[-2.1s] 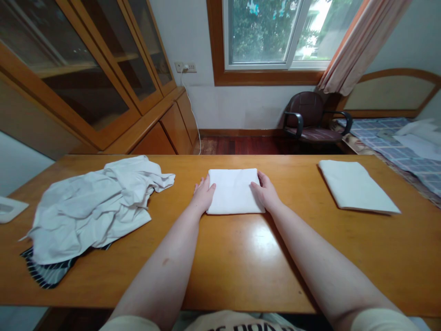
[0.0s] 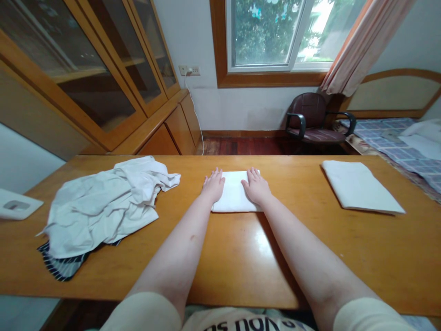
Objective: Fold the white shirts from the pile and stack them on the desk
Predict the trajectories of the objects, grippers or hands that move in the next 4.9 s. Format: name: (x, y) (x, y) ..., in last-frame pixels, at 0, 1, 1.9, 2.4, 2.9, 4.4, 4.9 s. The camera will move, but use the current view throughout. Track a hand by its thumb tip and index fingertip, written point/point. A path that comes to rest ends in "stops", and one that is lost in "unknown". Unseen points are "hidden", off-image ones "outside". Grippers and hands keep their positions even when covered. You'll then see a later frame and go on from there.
folded white shirt: (235, 191) (244, 191) (242, 193) (244, 190) (242, 189) (371, 173) (362, 179)
left hand: (224, 178)/(222, 170) (238, 189)/(238, 175) (235, 188)/(222, 178) (221, 177)/(245, 181) (219, 179)/(241, 179) (233, 182)/(242, 180) (231, 181)/(242, 180)
right hand: (243, 180)/(249, 171) (256, 187)/(269, 177) (256, 194)/(261, 188) (259, 190)/(260, 184) (255, 190)/(252, 186) (390, 181)/(381, 175) (380, 186)/(371, 182)

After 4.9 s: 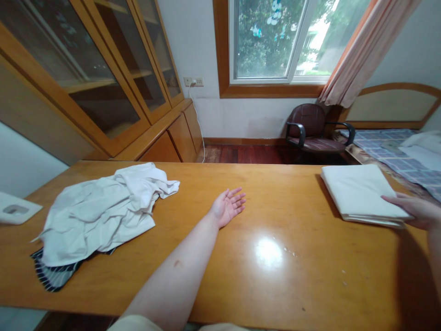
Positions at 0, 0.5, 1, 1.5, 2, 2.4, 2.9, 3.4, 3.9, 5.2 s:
white button-up shirt: (147, 181) (147, 181) (147, 181) (147, 181) (147, 181) (147, 181) (147, 181) (147, 181) (147, 181) (169, 184)
left hand: (230, 190)/(240, 189) (229, 190)/(240, 190) (230, 191)/(240, 191) (230, 190)/(240, 191) (232, 191)/(240, 191) (233, 192)/(241, 192) (235, 194)/(240, 193) (209, 184)/(209, 177) (164, 189)/(132, 183) (204, 194)/(206, 192)
right hand: (381, 198)/(372, 193) (390, 191)/(387, 192) (349, 170)/(360, 165) (345, 174)/(358, 170) unknown

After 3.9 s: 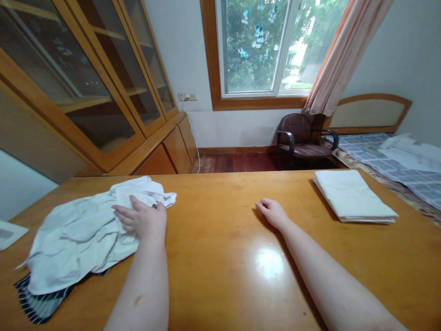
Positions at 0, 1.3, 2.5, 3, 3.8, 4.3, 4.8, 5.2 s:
white button-up shirt: (143, 192) (167, 197) (201, 204) (228, 205) (230, 202) (229, 205) (230, 207) (226, 207)
left hand: (161, 202)/(130, 198) (202, 204)/(203, 202) (212, 218)/(214, 199) (226, 226)/(228, 201) (205, 210)/(206, 206) (182, 201)/(180, 201) (204, 214)/(213, 199) (211, 217)/(215, 213)
right hand: (256, 204)/(263, 212) (256, 205)/(263, 212) (257, 204)/(262, 211) (252, 213)/(249, 202) (257, 202)/(254, 203) (273, 192)/(272, 194) (270, 196)/(272, 183) (257, 208)/(253, 207)

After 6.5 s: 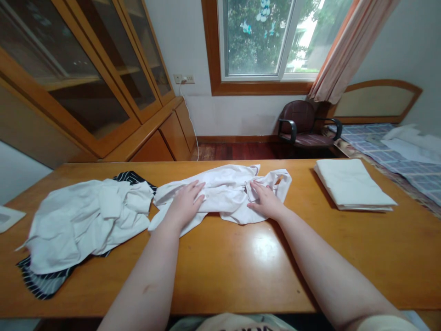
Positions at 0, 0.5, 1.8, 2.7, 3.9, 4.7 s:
left hand: (201, 195)/(204, 184) (204, 197)/(202, 192) (208, 202)/(207, 191) (190, 201)/(189, 196) (199, 200)/(195, 193) (180, 196)/(187, 189)
right hand: (249, 204)/(249, 183) (253, 197)/(253, 184) (248, 204)/(245, 205) (274, 184)/(272, 180) (256, 192)/(260, 199) (252, 209)/(241, 203)

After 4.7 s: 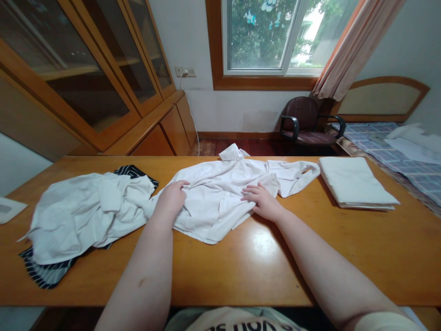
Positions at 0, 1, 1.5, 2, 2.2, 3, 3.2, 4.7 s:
white button-up shirt: (219, 195) (224, 198) (229, 209) (231, 211) (232, 212) (231, 211) (231, 209) (231, 213)
left hand: (180, 191)/(188, 184) (188, 194)/(191, 186) (202, 197)/(206, 186) (222, 215)/(224, 208) (221, 210)/(223, 210) (215, 200)/(212, 187) (213, 198)/(211, 184) (217, 209)/(214, 190)
right hand: (253, 205)/(242, 199) (261, 191)/(254, 188) (260, 188)/(261, 190) (258, 193)/(254, 192) (259, 203)/(257, 207) (258, 193)/(258, 181) (257, 193)/(258, 192) (254, 197)/(257, 182)

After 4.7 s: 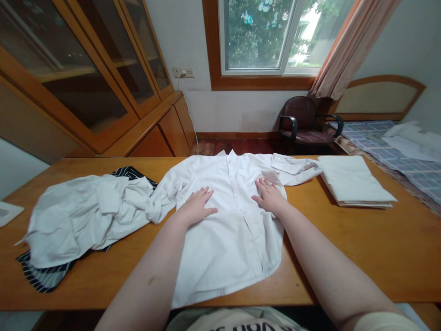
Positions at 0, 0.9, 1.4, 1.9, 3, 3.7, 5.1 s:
white button-up shirt: (231, 213) (231, 214) (231, 213) (234, 214) (238, 212) (238, 207) (239, 214)
left hand: (216, 209)/(213, 191) (212, 215)/(211, 189) (212, 215)/(212, 189) (212, 215)/(212, 189) (206, 210)/(195, 196) (209, 205)/(199, 187) unknown
right hand: (254, 197)/(256, 182) (270, 181)/(273, 183) (260, 202)/(265, 196) (286, 199)/(292, 196) (296, 208)/(300, 216) (297, 217)/(302, 220) (298, 210)/(302, 211)

